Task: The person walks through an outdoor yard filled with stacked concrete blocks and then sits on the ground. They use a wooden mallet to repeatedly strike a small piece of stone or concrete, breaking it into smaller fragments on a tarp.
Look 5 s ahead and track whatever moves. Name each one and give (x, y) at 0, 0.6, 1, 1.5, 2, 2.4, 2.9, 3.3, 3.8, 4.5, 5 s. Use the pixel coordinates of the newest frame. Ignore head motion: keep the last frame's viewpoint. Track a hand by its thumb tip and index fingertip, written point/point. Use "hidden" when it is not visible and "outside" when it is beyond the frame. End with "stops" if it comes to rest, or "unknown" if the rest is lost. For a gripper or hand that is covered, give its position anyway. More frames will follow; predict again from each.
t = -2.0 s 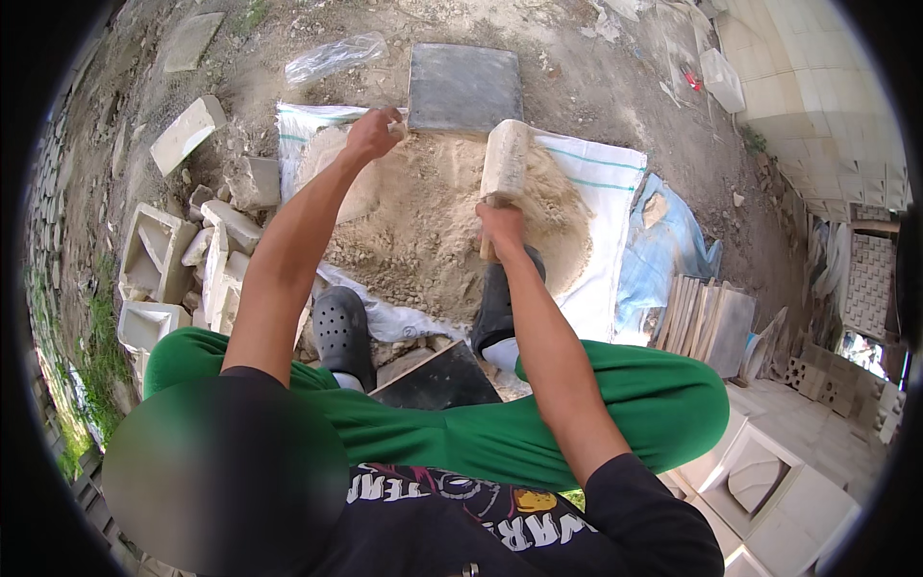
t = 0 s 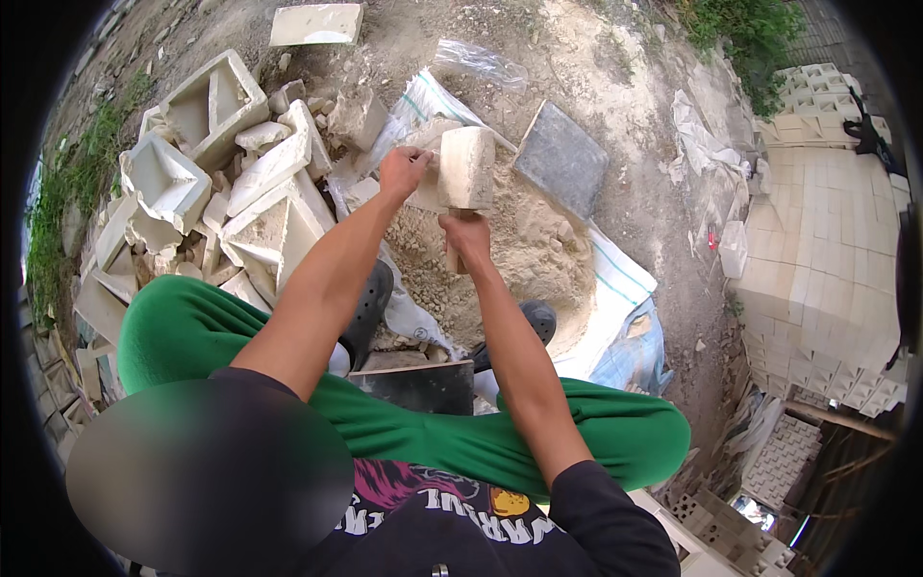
wooden mallet: (464, 180) (463, 167) (498, 168) (479, 192) (479, 195) (472, 183) (458, 176) (498, 161) (510, 154) (481, 171) (482, 202)
small pale stone fragment: (430, 156) (428, 151) (422, 151) (436, 158) (446, 155) (447, 159) (447, 159) (447, 159) (447, 159) (447, 159) (454, 163)
left hand: (433, 155)/(425, 156) (425, 149)/(417, 150) (415, 147)/(409, 144) (416, 164)/(412, 147) (439, 166)/(439, 155) (422, 156)/(420, 134) (395, 166)/(388, 149) (411, 172)/(399, 149) (424, 188)/(412, 151) (423, 191)/(411, 152) (440, 182)/(436, 158)
right hand: (447, 217)/(455, 215) (457, 200)/(468, 191) (469, 203)/(472, 209) (456, 227)/(464, 230) (457, 231)/(463, 234) (451, 219)/(463, 218) (455, 220)/(465, 218) (465, 199)/(474, 187) (474, 192)/(480, 189) (459, 203)/(466, 195) (460, 241)/(464, 245)

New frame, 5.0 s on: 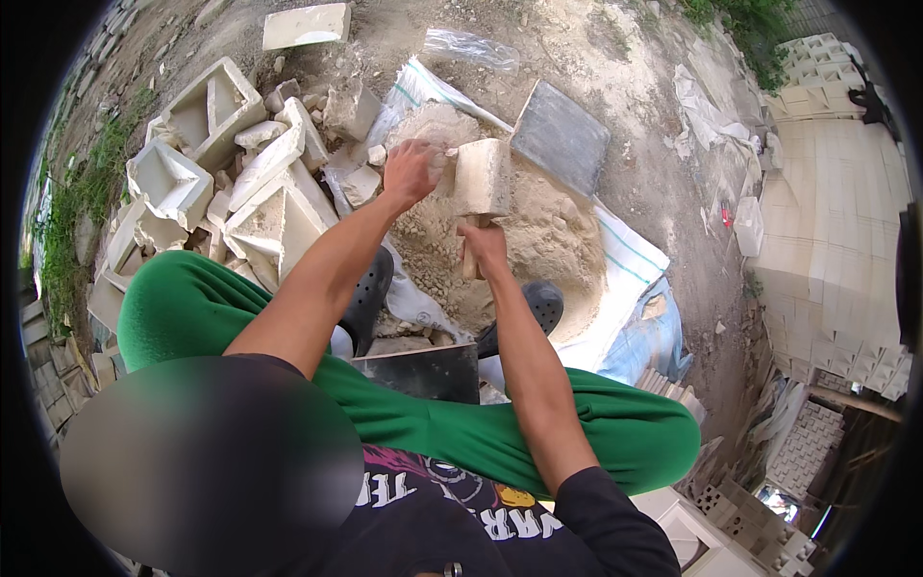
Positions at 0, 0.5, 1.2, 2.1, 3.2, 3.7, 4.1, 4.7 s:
wooden mallet: (482, 189) (477, 196) (477, 196) (482, 158) (467, 166) (474, 174) (470, 173) (492, 207)
left hand: (439, 172)/(433, 149) (441, 160)/(439, 147) (442, 154)/(434, 148) (442, 156)/(435, 153) (440, 154)/(436, 152) (422, 148)/(417, 142) (361, 162)/(354, 149) (443, 148)/(445, 122)
right hand: (460, 229)/(465, 233) (458, 233)/(464, 239) (458, 230)/(464, 234) (459, 191)/(472, 187) (457, 211)/(468, 209) (459, 217)/(462, 221) (455, 217)/(461, 220) (468, 242)/(474, 250)

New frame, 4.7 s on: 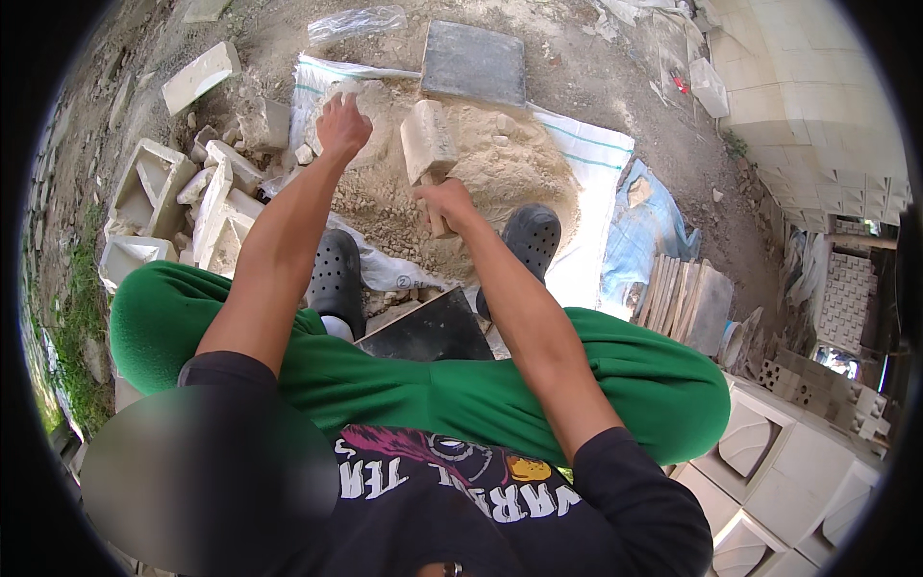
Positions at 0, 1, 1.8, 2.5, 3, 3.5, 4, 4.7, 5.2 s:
wooden mallet: (428, 153) (541, 159) (544, 151) (413, 115) (377, 132) (383, 133) (391, 133) (402, 118) (402, 126)
small whitish stone chunk: hidden (493, 162) (343, 125) (358, 125) hidden hidden hidden hidden hidden
left hand: (360, 120)/(353, 96) (492, 164)/(486, 161) (351, 123)/(342, 116) (352, 133)/(348, 131) (327, 139)/(324, 129) (339, 139)/(333, 131) (359, 139)/(356, 135) (357, 137)/(353, 130) (352, 134)/(350, 131)
right hand: (417, 194)/(429, 200) (521, 192)/(526, 201) (517, 174)/(527, 180) (405, 161)/(420, 161) (385, 172)/(401, 162) (392, 170)/(406, 158) (398, 173)/(417, 159) (397, 164)/(415, 154) (403, 170)/(418, 158)

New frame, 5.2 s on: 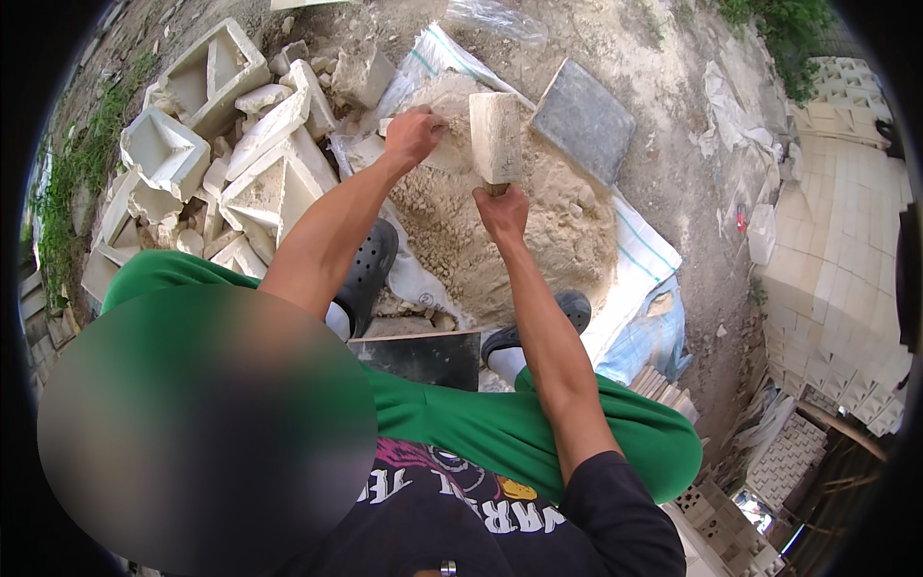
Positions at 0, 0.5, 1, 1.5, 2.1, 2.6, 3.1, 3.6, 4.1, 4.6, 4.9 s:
wooden mallet: (495, 149) (496, 148) (479, 156) (478, 146) (469, 140) (510, 117) (555, 41) (540, 70) (495, 147) (495, 156) (498, 164)
left hand: (444, 130)/(442, 125) (442, 132)/(439, 126) (432, 145)/(425, 118) (427, 141)/(416, 117) (425, 149)/(423, 144) (420, 109)/(423, 107) outside (410, 14)/(402, 16) (444, 138)/(441, 132) (443, 148)/(447, 141) (445, 138)/(446, 134)
right hand: (476, 193)/(494, 186) (471, 195)/(486, 186) (471, 200)/(496, 191) (466, 192)/(486, 195) (458, 189)/(475, 191) (493, 166)/(507, 172) (568, 118)/(586, 124) (551, 136)/(565, 143) (481, 193)/(493, 196) (479, 204)/(490, 208) (480, 209)/(489, 215)

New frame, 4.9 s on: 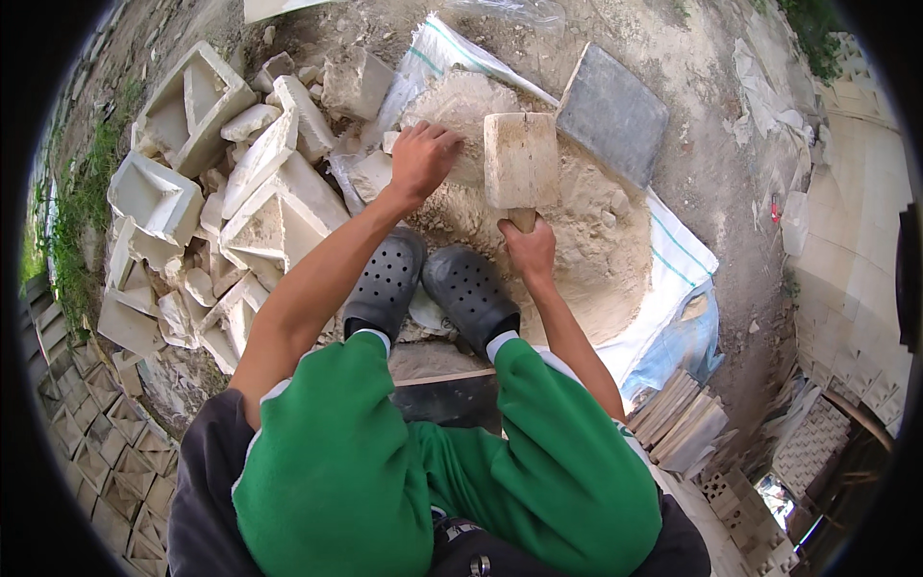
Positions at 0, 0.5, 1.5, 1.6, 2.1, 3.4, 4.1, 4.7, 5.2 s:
wooden mallet: (521, 170) (501, 160) (500, 157) (495, 156) (492, 154) (503, 157) (492, 156) (506, 134) (493, 152)
left hand: (459, 147)/(459, 141) (451, 156)/(454, 147) (436, 170)/(431, 161) (438, 172)/(433, 164) (431, 154)/(424, 151) (444, 143)/(444, 132) (431, 138)/(428, 124) (419, 137)/(417, 122) (417, 145)/(413, 128)
right hand: (503, 223)/(514, 227) (495, 213)/(511, 207) (492, 209)/(514, 200) (491, 209)/(515, 200) (494, 208)/(517, 199) (504, 209)/(523, 200) (498, 206)/(519, 193) (494, 189)/(519, 176) (492, 206)/(516, 190)

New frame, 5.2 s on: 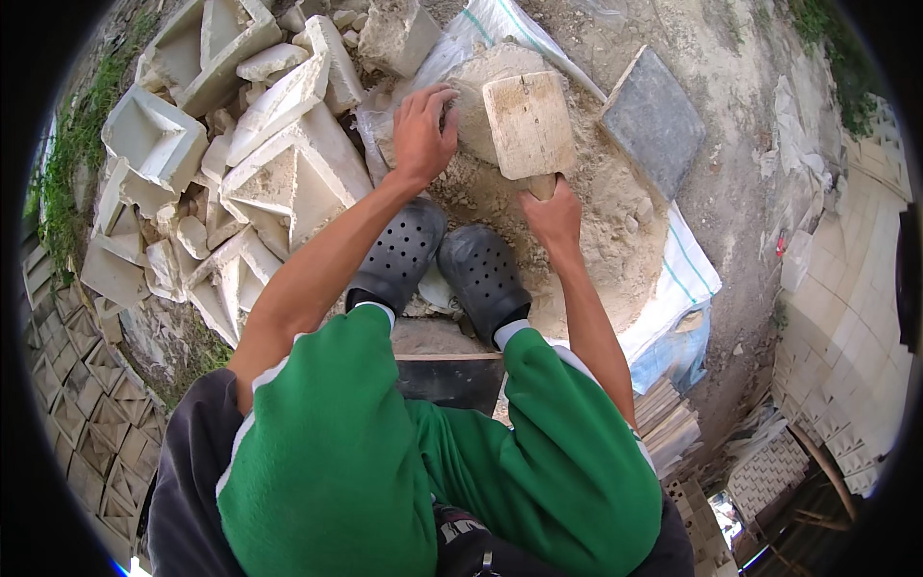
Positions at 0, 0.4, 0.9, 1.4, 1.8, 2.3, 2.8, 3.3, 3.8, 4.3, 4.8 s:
wooden mallet: (531, 134) (535, 133) (523, 134) (583, 145) (564, 127) (537, 134) (600, 158) (613, 159) (624, 170) (623, 173) (611, 174)
left hand: (454, 113)/(453, 93) (453, 113)/(452, 94) (455, 114)/(456, 96) (489, 113)/(490, 105) (478, 95)/(480, 84) (470, 101)/(472, 85) (540, 170)/(539, 129) (543, 158)/(538, 109) (554, 150)/(548, 97) (553, 74)/(564, 38) (566, 96)/(564, 95)
right hand: (521, 190)/(546, 177) (520, 189)/(546, 175) (524, 194)/(552, 174) (555, 198)/(570, 196) (541, 184)/(558, 179) (529, 188)/(552, 175) (563, 201)/(571, 204) (572, 200)/(579, 204) (582, 206)/(589, 210) (582, 208)/(586, 213) (572, 214)/(575, 217)

